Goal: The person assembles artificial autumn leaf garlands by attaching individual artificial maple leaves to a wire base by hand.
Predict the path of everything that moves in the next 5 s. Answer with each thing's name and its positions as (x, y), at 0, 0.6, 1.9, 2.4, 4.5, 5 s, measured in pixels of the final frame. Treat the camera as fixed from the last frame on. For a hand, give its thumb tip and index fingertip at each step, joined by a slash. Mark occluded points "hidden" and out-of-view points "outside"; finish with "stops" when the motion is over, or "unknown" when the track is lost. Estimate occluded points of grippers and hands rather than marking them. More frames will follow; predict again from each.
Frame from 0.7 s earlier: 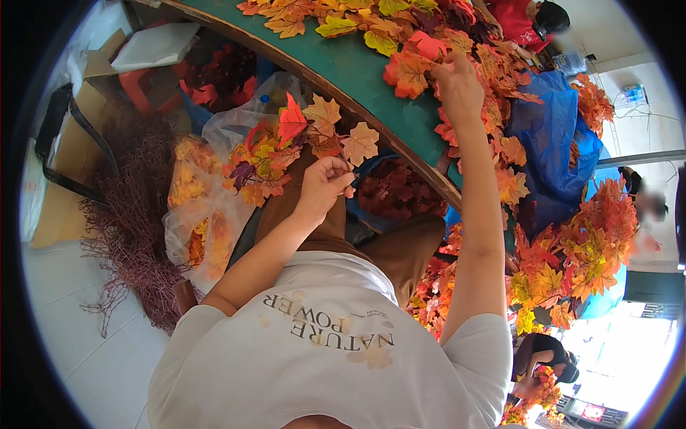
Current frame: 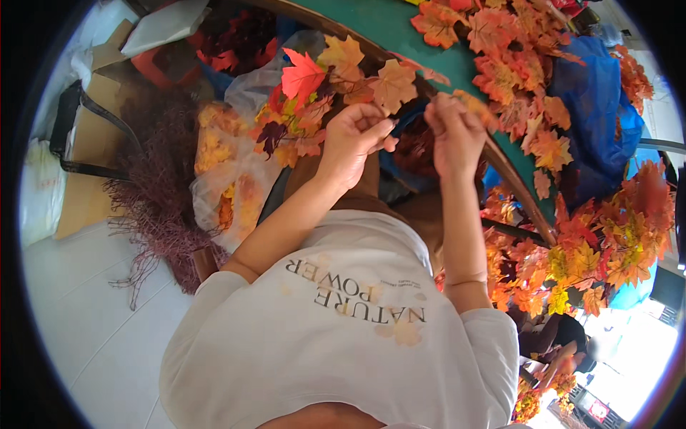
orange and pink maple leaf sprig: (463, 100) (435, 136) (424, 146) (414, 115) (375, 129) (358, 133)
left hand: (387, 122)/(383, 120) (393, 130)/(391, 123) (390, 134)/(388, 130) (368, 108)/(372, 105) (363, 121)/(360, 110) (349, 119)/(345, 110)
right hand: (448, 99)/(449, 90) (413, 128)/(411, 126) (398, 140)/(401, 132) (390, 145)/(387, 134) (414, 14)/(411, 11) outside

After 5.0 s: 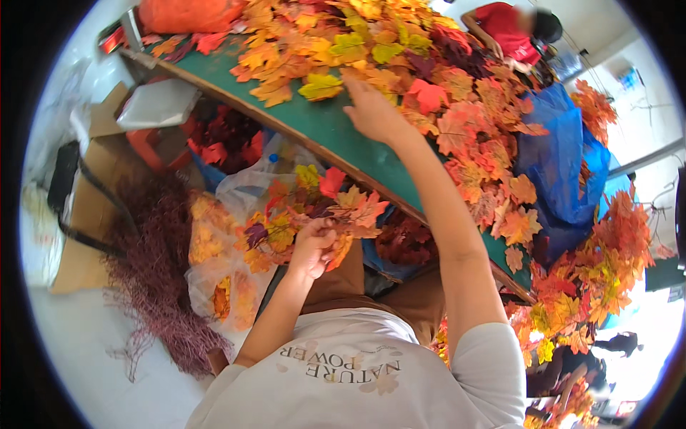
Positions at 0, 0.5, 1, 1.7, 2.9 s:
maple leaf garland on wire stem: (311, 214) (297, 221) (292, 212) (308, 214) (315, 225)
orange and pink maple leaf sprig: (343, 245) (352, 258) (338, 248) (354, 254) (365, 261)
bunch of orange maple leaves: (268, 61) (268, 61) (273, 65) (358, 86) (369, 93)
left hand: (335, 232)/(330, 224) (345, 245)/(342, 237) (333, 234)/(329, 229) (346, 249)/(344, 236) (357, 248)/(354, 239)
right hand: (352, 104)/(352, 76) (312, 41)/(303, 33) (273, 55)/(283, 45) (413, 116)/(399, 101) (444, 70)/(447, 71)

